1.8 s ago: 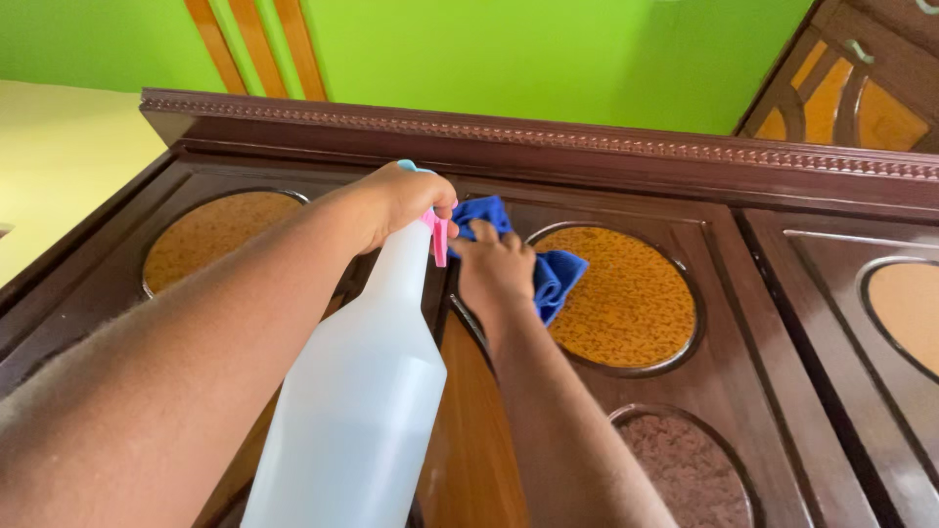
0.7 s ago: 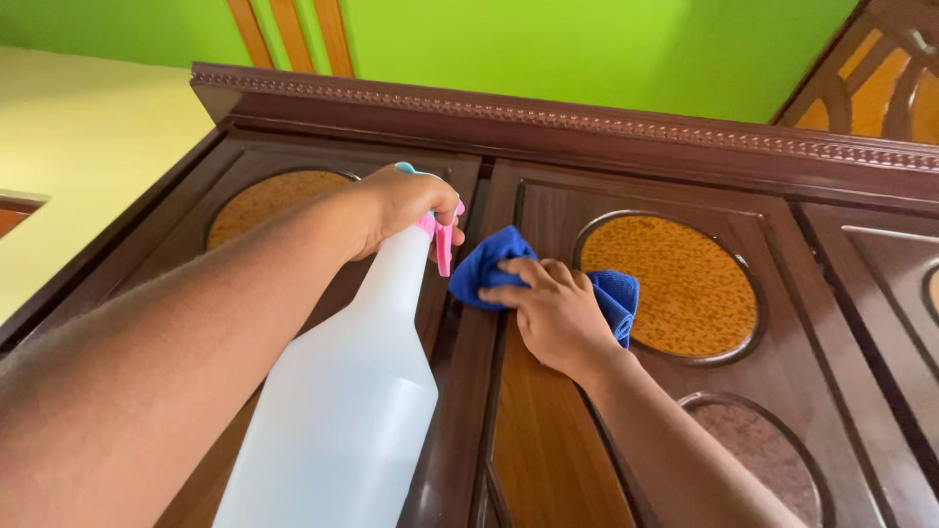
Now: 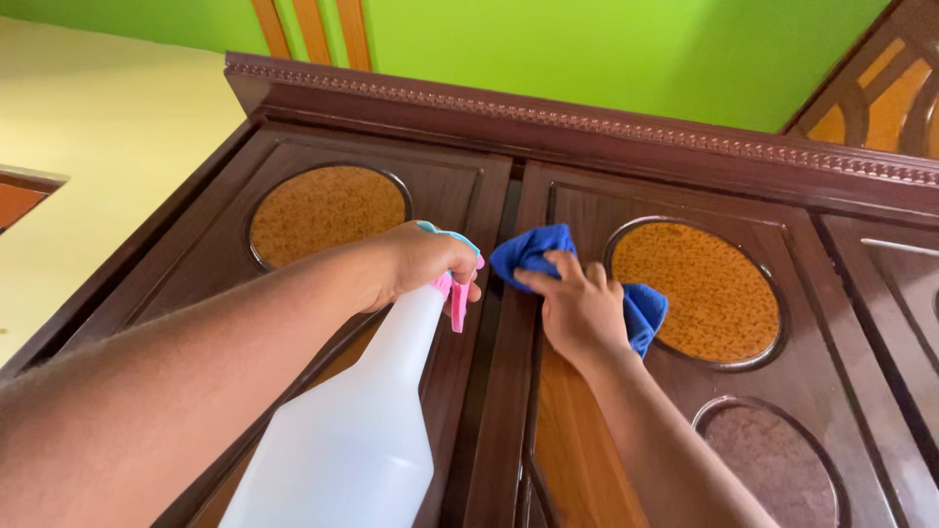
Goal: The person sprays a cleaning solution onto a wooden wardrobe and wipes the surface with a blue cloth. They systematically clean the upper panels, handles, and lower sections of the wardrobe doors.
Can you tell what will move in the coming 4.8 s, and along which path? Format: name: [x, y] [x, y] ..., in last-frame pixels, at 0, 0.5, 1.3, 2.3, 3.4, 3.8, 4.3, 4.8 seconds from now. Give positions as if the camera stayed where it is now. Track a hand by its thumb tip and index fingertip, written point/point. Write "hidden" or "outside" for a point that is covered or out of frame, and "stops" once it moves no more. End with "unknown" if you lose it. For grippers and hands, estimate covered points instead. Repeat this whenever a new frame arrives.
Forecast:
white spray bottle with teal and pink trigger: [376, 393] [364, 433] [353, 515] [384, 504] [423, 525] [467, 500] [529, 525] outside
blue microfiber cloth: [580, 282] [582, 459] [587, 383] [613, 335] [720, 501] [630, 332] [805, 363] [803, 456]
left hand: [462, 275]/[478, 275] [449, 305]/[465, 300] [453, 377]/[463, 377] [483, 363]/[487, 371] [537, 368]/[533, 350] [569, 332]/[569, 317] [606, 360]/[597, 333] [617, 420]/[605, 401]
right hand: [553, 301]/[519, 273] [576, 516]/[527, 501] [562, 417]/[516, 389] [583, 355]/[545, 328] outside/[637, 482] [581, 351]/[566, 318] [745, 368]/[733, 329] [735, 457]/[717, 418]

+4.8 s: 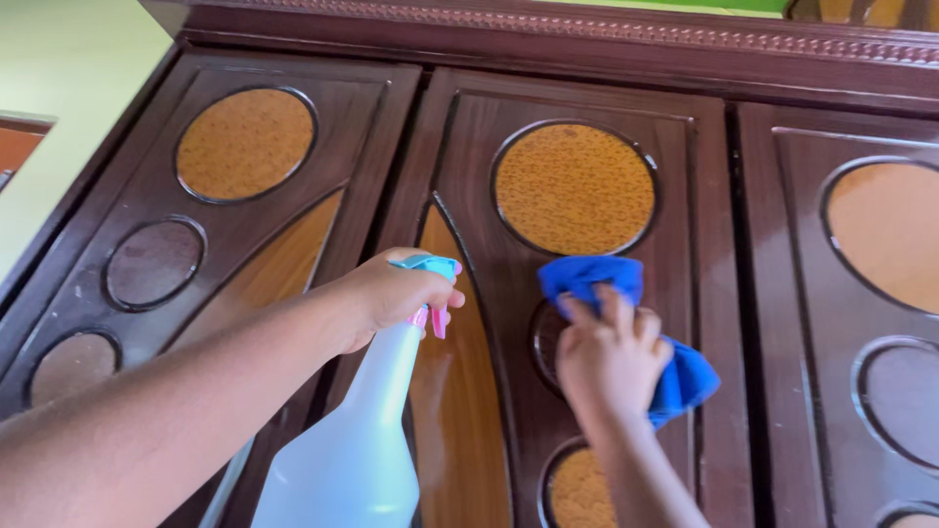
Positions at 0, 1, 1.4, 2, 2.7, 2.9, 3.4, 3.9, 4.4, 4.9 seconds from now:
white spray bottle with teal and pink trigger: [367, 418] [395, 422] [414, 392] [441, 463] [471, 515] [443, 525] outside outside outside outside
blue microfiber cloth: [628, 330] [651, 288] [541, 308] [714, 315] [664, 378] [620, 391] [716, 378] [491, 356] [507, 429] [718, 419]
left hand: [443, 301]/[454, 289] [471, 295]/[483, 274] [485, 255]/[494, 237] [521, 343]/[535, 325] [541, 370]/[554, 346] [529, 377]/[539, 362] [457, 394]/[482, 359] [380, 380]/[411, 348] [396, 379]/[420, 342] [422, 404]/[441, 368]
right hand: [575, 332]/[567, 302] [591, 280]/[589, 244] [463, 315]/[458, 278] [665, 317]/[649, 280] [604, 374]/[593, 329] [566, 404]/[543, 365] [666, 377]/[645, 340] [428, 366]/[417, 330] [460, 458]/[427, 418] [673, 422]/[656, 371]

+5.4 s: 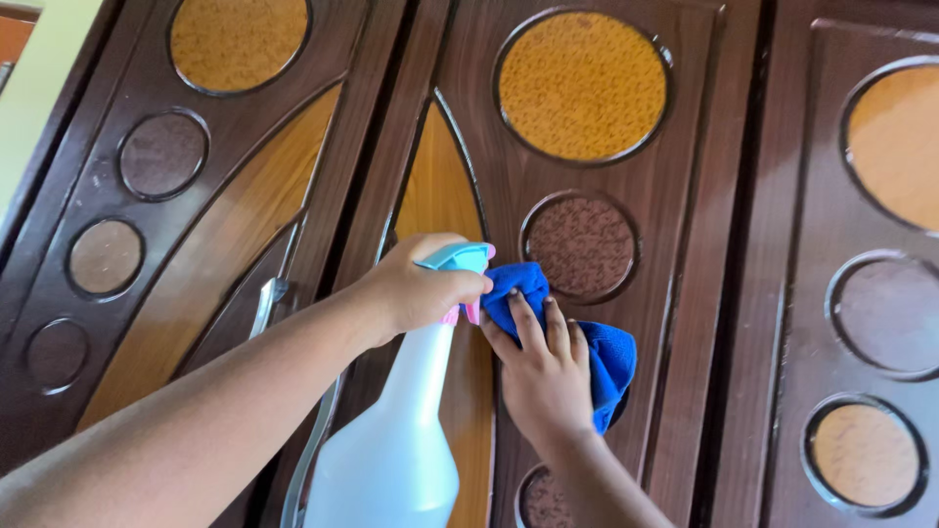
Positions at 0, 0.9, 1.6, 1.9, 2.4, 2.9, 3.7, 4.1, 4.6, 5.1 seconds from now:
white spray bottle with teal and pink trigger: [406, 403] [326, 340] [272, 320] [269, 324] [273, 340] [261, 336] [256, 327] [261, 332] [293, 310] [292, 291]
blue microfiber cloth: [565, 337] [539, 290] [550, 257] [656, 271] [613, 276] [417, 309] [628, 228] [484, 233] [576, 252] [684, 262]
left hand: [484, 285]/[495, 259] [395, 227]/[414, 211] [337, 215]/[372, 203] [327, 229]/[379, 211] [315, 247]/[355, 236] [311, 250]/[357, 241] [302, 246]/[352, 240] [310, 248]/[355, 239] [342, 218]/[382, 204] [339, 203]/[368, 182]
right hand: [514, 350]/[488, 309] [496, 300]/[475, 264] [526, 264]/[501, 226] [621, 268]/[623, 223] [580, 277]/[574, 230] [377, 336]/[350, 299] [587, 210]/[593, 177] [434, 244]/[415, 205] [530, 256]/[523, 214] [633, 238]/[643, 196]

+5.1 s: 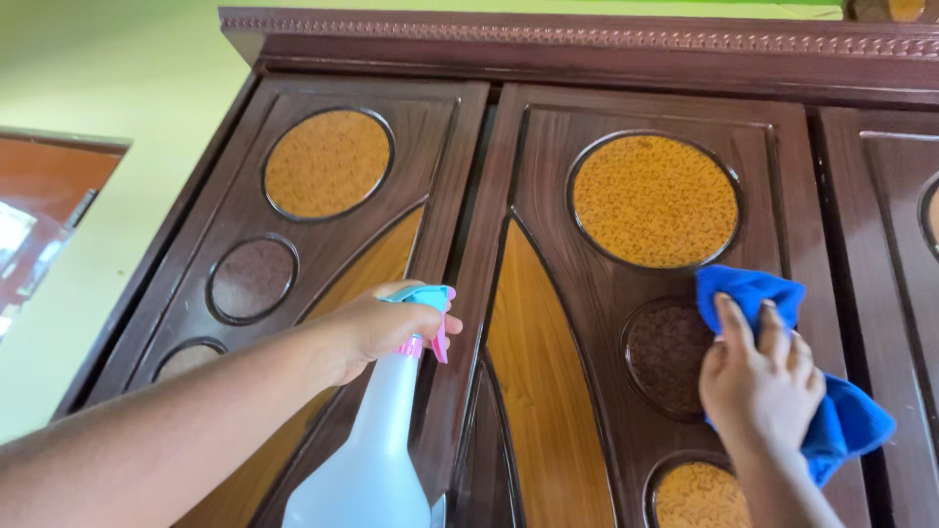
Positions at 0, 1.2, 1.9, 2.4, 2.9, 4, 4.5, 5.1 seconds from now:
white spray bottle with teal and pink trigger: [381, 422] [457, 401] [393, 461] [336, 525] [303, 510] outside outside outside
blue microfiber cloth: [789, 370] [788, 322] [579, 350] [499, 455] [558, 342] [758, 502] [586, 477] [811, 429]
left hand: [432, 328]/[451, 301] [518, 305]/[523, 283] [474, 332]/[480, 303] [430, 376]/[439, 340] [386, 415]/[416, 375] [353, 412]/[401, 372] [447, 425]/[481, 392] [481, 413]/[503, 381]
right hand: [723, 343]/[727, 301] [730, 311]/[729, 266] [527, 358]/[505, 313] [467, 491]/[425, 451] [514, 344]/[490, 302] [717, 479]/[726, 428] [555, 497]/[520, 447] [770, 403]/[785, 357]

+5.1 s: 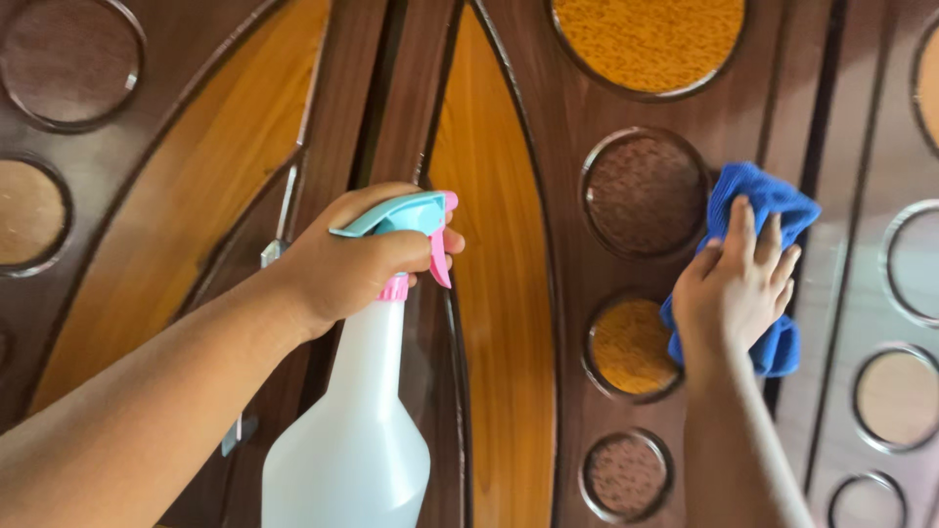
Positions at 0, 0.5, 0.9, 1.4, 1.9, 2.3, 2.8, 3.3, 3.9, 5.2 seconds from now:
white spray bottle with teal and pink trigger: [364, 378] [380, 358] [404, 381] [361, 380] [271, 355] [243, 348] [295, 321] [337, 251] [358, 229] outside
blue microfiber cloth: [745, 267] [633, 193] [595, 271] [754, 233] [538, 206] [451, 290] [566, 220] [788, 167] [558, 173] [687, 407]
left hand: [427, 242]/[452, 210] [446, 254]/[469, 220] [477, 272]/[489, 239] [430, 284]/[439, 252] [341, 263]/[371, 233] [306, 262]/[350, 229] [356, 261]/[397, 233] [392, 183]/[415, 172] [421, 140]/[434, 123] [583, 522]/[571, 453]
right hand: [715, 244]/[743, 198] [575, 174]/[580, 121] [555, 282]/[531, 239] [706, 220]/[721, 178] [485, 209]/[464, 159] [417, 317]/[362, 279] [522, 225]/[513, 176] [742, 147]/[760, 98] [508, 185]/[482, 133] [662, 435]/[626, 403]

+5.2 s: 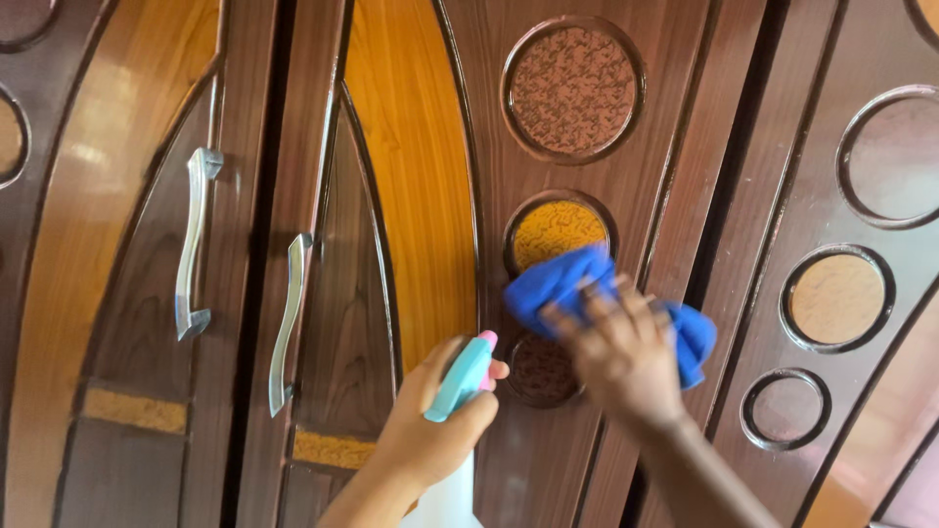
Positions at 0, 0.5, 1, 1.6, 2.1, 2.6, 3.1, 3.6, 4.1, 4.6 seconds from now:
white spray bottle with teal and pink trigger: [448, 462] [457, 476] [412, 509] [362, 488] [346, 455] [336, 460] [391, 467] [354, 449] [294, 459] [249, 388]
blue microfiber cloth: [609, 311] [658, 282] [569, 344] [624, 299] [601, 326] [613, 244] [593, 358] [554, 306] [478, 367] [451, 254]
left hand: [483, 401]/[489, 348] [504, 390]/[507, 342] [447, 414]/[450, 363] [394, 428]/[400, 362] [372, 435]/[373, 371] [364, 449]/[367, 387] [417, 427]/[422, 377] [388, 363]/[397, 315] [331, 371]/[337, 324] [264, 384]/[292, 325]
right hand: [585, 338]/[551, 307] [623, 290]/[616, 244] [532, 362]/[499, 329] [595, 316]/[567, 277] [568, 345]/[536, 301] [572, 244]/[548, 212] [560, 374]/[525, 341] [502, 307]/[482, 265] [446, 392]/[404, 365] [409, 262]/[386, 218]

